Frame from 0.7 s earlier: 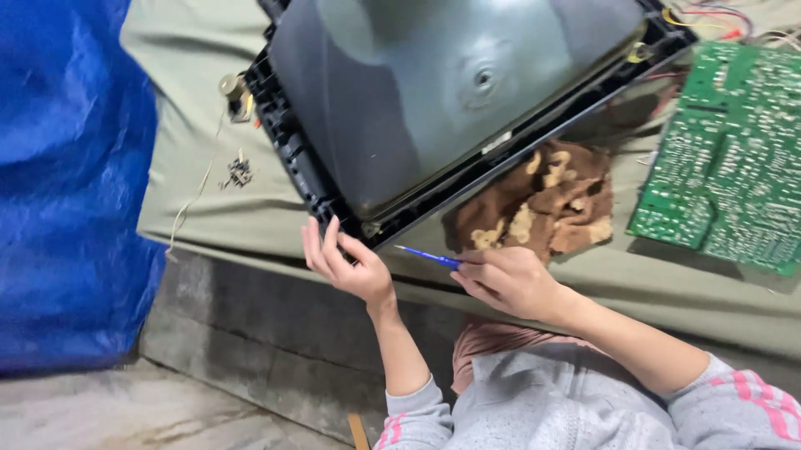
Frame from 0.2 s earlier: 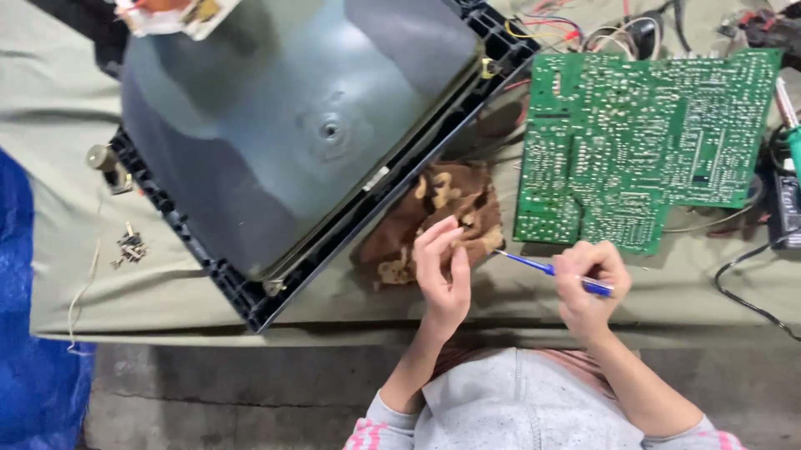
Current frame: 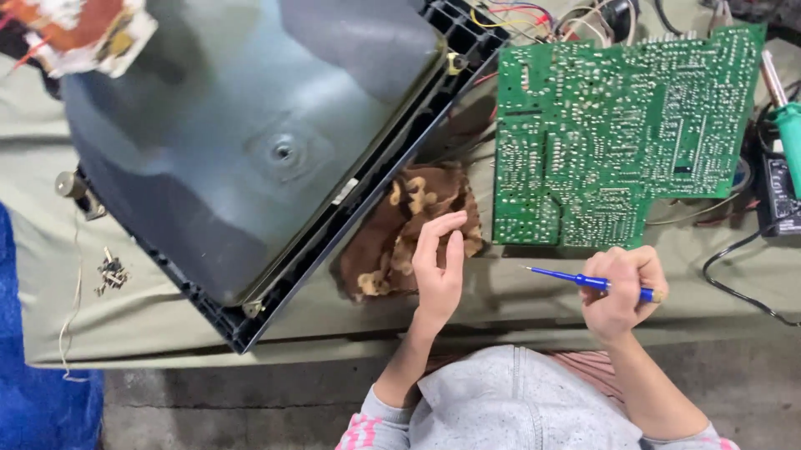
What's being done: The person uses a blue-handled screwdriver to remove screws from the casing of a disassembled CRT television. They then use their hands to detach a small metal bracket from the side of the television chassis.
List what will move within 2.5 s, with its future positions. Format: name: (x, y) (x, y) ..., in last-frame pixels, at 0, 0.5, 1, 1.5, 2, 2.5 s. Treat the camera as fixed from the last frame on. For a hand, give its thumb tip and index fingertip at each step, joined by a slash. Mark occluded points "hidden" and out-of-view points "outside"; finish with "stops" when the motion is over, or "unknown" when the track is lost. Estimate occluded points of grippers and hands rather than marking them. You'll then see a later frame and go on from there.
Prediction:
blue-handled screwdriver: (592, 283) (588, 251) (578, 257) (606, 276) (561, 274) (562, 272)
left hand: (455, 234)/(465, 220) (520, 242)/(490, 196) (501, 229)/(490, 201) (507, 237)/(492, 202) (501, 237)/(488, 202) (499, 241)/(489, 209)
right hand: (622, 260)/(617, 282) (584, 249)/(578, 249) (579, 244)/(574, 255) (579, 253)/(581, 263) (533, 246)/(543, 270) (530, 241)/(546, 268)

